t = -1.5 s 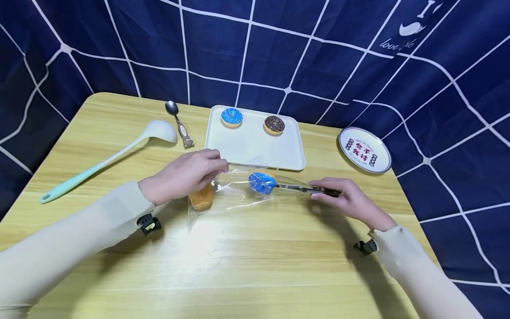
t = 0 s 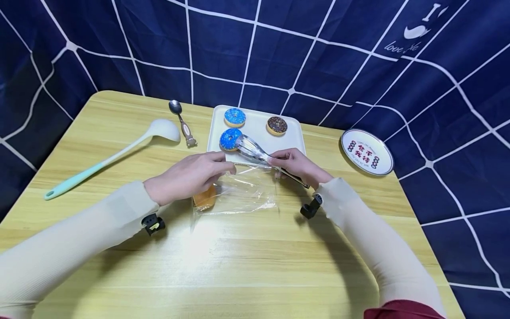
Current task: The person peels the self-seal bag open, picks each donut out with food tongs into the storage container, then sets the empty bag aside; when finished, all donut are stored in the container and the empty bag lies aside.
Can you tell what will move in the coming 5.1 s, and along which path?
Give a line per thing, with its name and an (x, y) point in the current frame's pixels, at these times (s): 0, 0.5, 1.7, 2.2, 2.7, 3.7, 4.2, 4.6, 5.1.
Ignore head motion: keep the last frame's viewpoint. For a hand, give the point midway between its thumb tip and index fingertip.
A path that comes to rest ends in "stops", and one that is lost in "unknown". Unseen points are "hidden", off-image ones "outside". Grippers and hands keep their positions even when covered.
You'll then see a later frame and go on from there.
metal food tongs: (268, 159) (273, 160) (314, 180) (310, 187) (282, 188) (257, 189) (255, 192) (249, 190) (246, 189)
right hand: (275, 161) (279, 163) (327, 183) (325, 191) (296, 192) (270, 192) (271, 195) (263, 193) (261, 190)

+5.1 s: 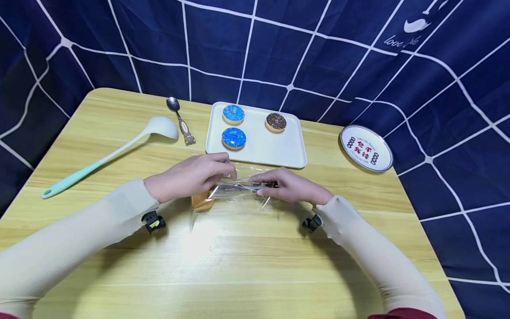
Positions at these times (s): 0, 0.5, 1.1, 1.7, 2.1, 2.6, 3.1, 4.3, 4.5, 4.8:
metal food tongs: (245, 186) (254, 186) (279, 186) (274, 191) (274, 195) (275, 196) (268, 196) (277, 188) (287, 188) (305, 186)
chocolate sprinkled donut: (203, 198) (212, 194) (236, 193) (231, 203) (231, 203) (231, 203) (226, 202) (236, 191) (246, 188) (263, 183)
clear plastic self-seal bag: (233, 191) (233, 190) (232, 188) (233, 193) (233, 195) (231, 194) (229, 196) (225, 189) (222, 188) (219, 189)
left hand: (234, 179) (231, 177) (226, 174) (233, 176) (234, 178) (234, 178) (232, 178) (222, 170) (220, 169) (218, 170)
right hand: (260, 188) (271, 188) (294, 189) (290, 194) (289, 196) (290, 197) (285, 196) (295, 189) (305, 191) (321, 190)

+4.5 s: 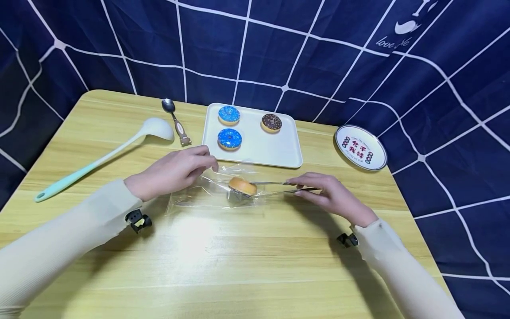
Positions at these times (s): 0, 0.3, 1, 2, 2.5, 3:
metal food tongs: (283, 188) (300, 185) (309, 164) (310, 167) (324, 163) (334, 166)
chocolate sprinkled donut: (242, 188) (259, 183) (276, 142) (276, 147) stops
clear plastic self-seal bag: (218, 188) (215, 189) (211, 199) stops
left hand: (216, 170) (214, 170) (225, 193) (226, 203) unknown
right hand: (301, 190) (316, 189) (320, 167) (320, 169) (334, 164) (347, 171)

